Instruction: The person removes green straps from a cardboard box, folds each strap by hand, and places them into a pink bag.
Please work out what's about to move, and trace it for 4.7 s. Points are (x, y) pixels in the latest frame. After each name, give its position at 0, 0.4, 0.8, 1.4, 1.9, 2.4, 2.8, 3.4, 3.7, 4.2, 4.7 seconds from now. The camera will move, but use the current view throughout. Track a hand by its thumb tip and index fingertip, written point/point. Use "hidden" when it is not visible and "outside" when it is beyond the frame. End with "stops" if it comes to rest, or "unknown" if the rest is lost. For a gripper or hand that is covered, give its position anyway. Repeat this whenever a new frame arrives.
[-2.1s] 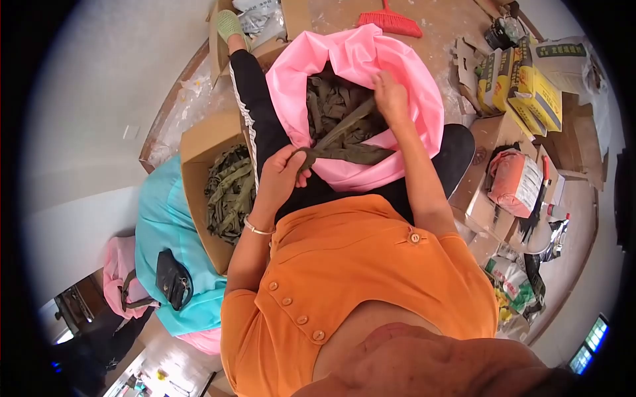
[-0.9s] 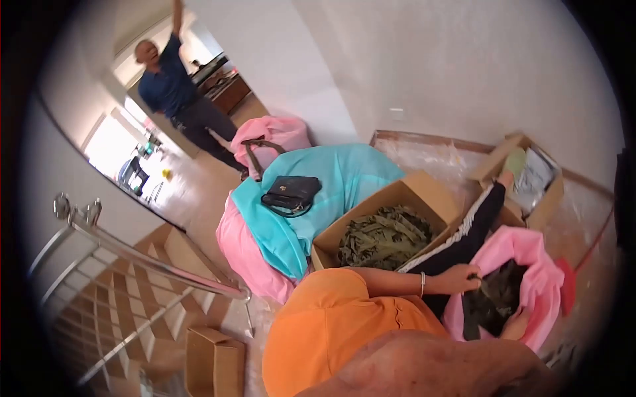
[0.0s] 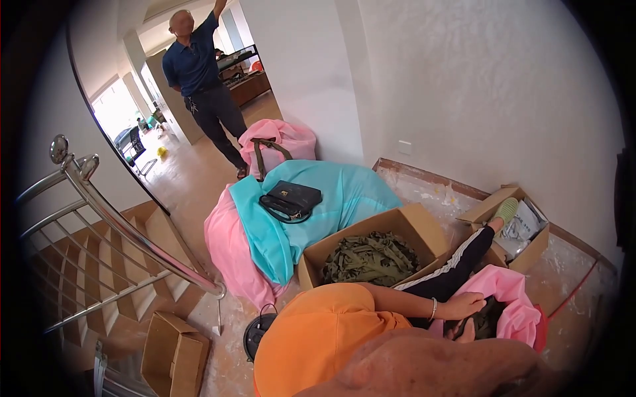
olive green fabric strap: (479, 318) (477, 323) (476, 332) (415, 211) hidden hidden hidden hidden hidden hidden hidden
olive green fabric strap: hidden hidden hidden hidden (443, 317) (476, 345) (468, 334) (484, 344) (463, 349) (455, 309) (454, 321)
left hand: (481, 305)/(477, 309) (482, 308)/(477, 312) (468, 326)/(468, 326) (387, 177)/(394, 167) (407, 245)/(417, 237) (459, 345)/(478, 338) (462, 331)/(475, 327) (480, 334)/(488, 333) (468, 328)/(481, 326) (442, 309)/(459, 303) (448, 310)/(454, 308)
right hand: (471, 318)/(460, 325) (465, 338)/(457, 346) (486, 345)/(487, 344) (474, 320)/(475, 316) (444, 319)/(445, 318) (483, 354)/(479, 357) (470, 342)/(480, 336) (487, 343)/(492, 338) (471, 331)/(477, 323) (449, 308)/(452, 302) (453, 319)/(460, 314)

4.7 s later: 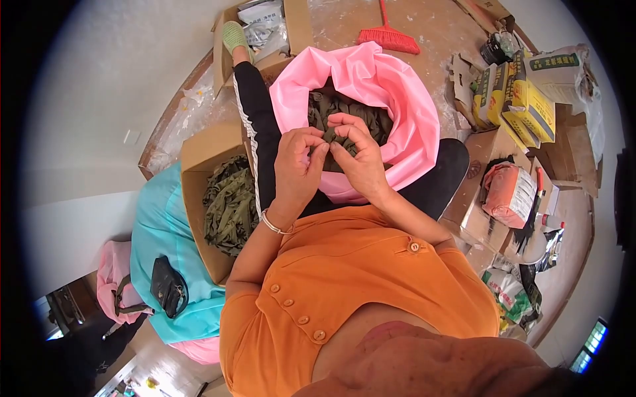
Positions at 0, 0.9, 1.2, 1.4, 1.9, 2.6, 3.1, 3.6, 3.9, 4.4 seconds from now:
olive green fabric strap: (336, 146) (341, 152) (331, 156) (322, 161) (325, 160) (321, 161) (333, 162) (326, 162) (325, 170) (324, 164)
left hand: (320, 150)/(320, 144) (310, 148)/(308, 143) (315, 154)/(313, 152) (310, 156)/(311, 151) (314, 153)/(318, 148) (310, 159)/(309, 154) (303, 158)/(303, 156) (298, 170)/(302, 170) (307, 163)/(310, 161) (314, 153)/(314, 152)
right hand: (333, 146)/(330, 138) (333, 155)/(332, 146) (328, 156)/(327, 147) (325, 158)/(321, 152) (326, 153)/(322, 152) (323, 157)/(316, 151) (325, 158)/(328, 146) (328, 153)/(327, 144) (317, 167)/(318, 161) (330, 155)/(331, 147)

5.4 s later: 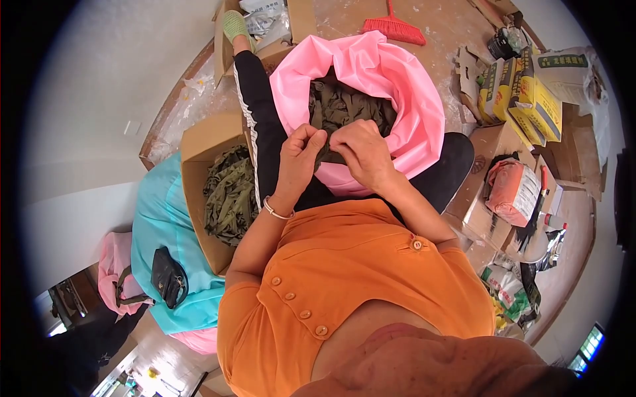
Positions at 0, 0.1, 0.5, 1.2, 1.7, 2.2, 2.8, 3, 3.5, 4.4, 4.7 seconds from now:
olive green fabric strap: (330, 151) (333, 151) (334, 154) (333, 155) (386, 166) (346, 112) (354, 134) (358, 139) (340, 156) (369, 141) (374, 116)
left hand: (324, 136)/(322, 145) (323, 135)/(321, 145) (323, 139)/(322, 148) (312, 138)/(313, 147) (371, 162)/(373, 161) (321, 130)/(326, 135) (330, 164)/(337, 173) (325, 170)/(334, 179) (336, 160)/(344, 162) (344, 121)/(351, 118) (365, 157)/(371, 150)
right hand: (338, 146)/(338, 140) (339, 146)/(342, 138) (342, 149)/(346, 144) (396, 91)/(395, 95) (384, 101)/(378, 88) (357, 66)/(359, 65) (361, 87)/(363, 86) (361, 95)/(359, 91) (330, 129)/(328, 130) (395, 104)/(385, 119) (402, 77)/(393, 87)

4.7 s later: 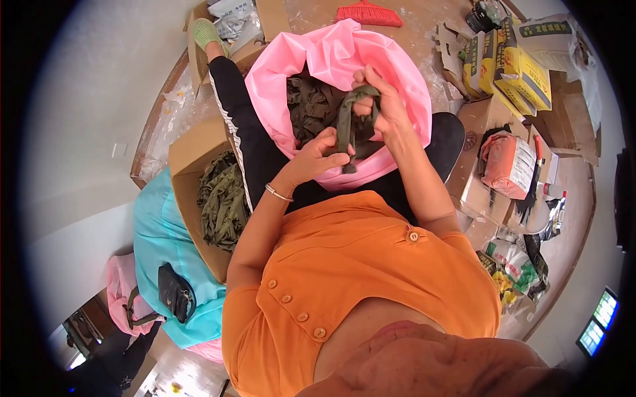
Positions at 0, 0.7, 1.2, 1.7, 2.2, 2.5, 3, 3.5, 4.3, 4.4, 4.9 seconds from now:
olive green fabric strap: (348, 111) (317, 149) (320, 141) (285, 156) hidden hidden hidden hidden hidden hidden hidden
olive green fabric strap: hidden hidden hidden hidden (314, 95) (356, 105) (340, 109) (332, 109) (309, 116) (306, 129) (299, 134)
left hand: (344, 153)/(350, 144) (301, 125)/(313, 131) (294, 106)/(303, 111) (240, 185)/(240, 168) (212, 220)/(202, 207) (281, 152)/(277, 129) (335, 119)/(335, 107) (328, 110)/(324, 101) (301, 110)/(304, 98) (293, 116)/(297, 103) (306, 140)/(294, 112)
right hand: (371, 68)/(363, 80) (314, 127)/(313, 122) (344, 148)/(339, 126) (329, 110)/(324, 104) (316, 86)/(315, 86) (377, 92)/(365, 93) (357, 117)/(352, 91) (338, 109)/(330, 92) (309, 104)/(300, 81) (302, 110)/(292, 86) (308, 132)/(309, 103)

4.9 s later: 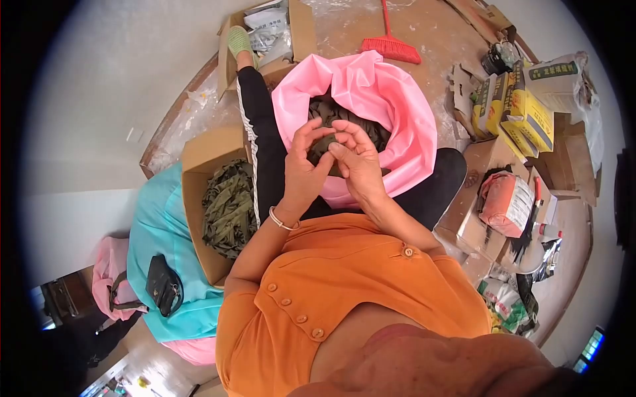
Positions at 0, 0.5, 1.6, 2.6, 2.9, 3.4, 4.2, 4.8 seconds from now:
olive green fabric strap: (324, 149) (329, 171) (333, 140) (311, 135) (305, 168) (313, 177) (323, 176) (321, 170)
left hand: (329, 156)/(322, 127) (330, 166)/(328, 154) (326, 137)/(323, 137) (304, 135)/(302, 132) (292, 159)/(288, 158) (295, 172)/(296, 170) (317, 170)/(318, 167) (316, 167)/(312, 170)
right hand: (333, 148)/(337, 121) (336, 157)/(340, 128) (338, 137)/(336, 115) (314, 128)/(314, 106) (306, 165)/(309, 131) (322, 165)/(320, 153) (325, 175)/(325, 164) (333, 176)/(333, 159)

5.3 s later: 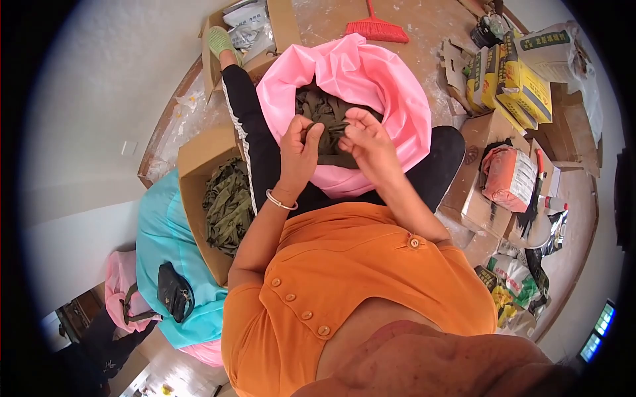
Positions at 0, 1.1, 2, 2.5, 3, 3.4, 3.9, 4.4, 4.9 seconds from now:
olive green fabric strap: (329, 137) (345, 111) (330, 108) (367, 100) (346, 99) (345, 103) (387, 92) (350, 136) (344, 136)
left hand: (320, 130)/(317, 136) (325, 126)/(323, 130) (315, 126)/(324, 139) (362, 111)/(374, 125) (338, 112)/(350, 126) (335, 123)/(346, 137) (130, 161)/(135, 157) (293, 155)/(323, 167) (320, 161)/(339, 172)
right hand: (345, 134)/(344, 114) (342, 116)/(341, 112) (354, 109)/(358, 124) (372, 97)/(373, 107) (344, 85)/(340, 93) (353, 73)/(341, 82) (401, 72)/(399, 83) (348, 107)/(344, 137) (364, 82)/(354, 100)

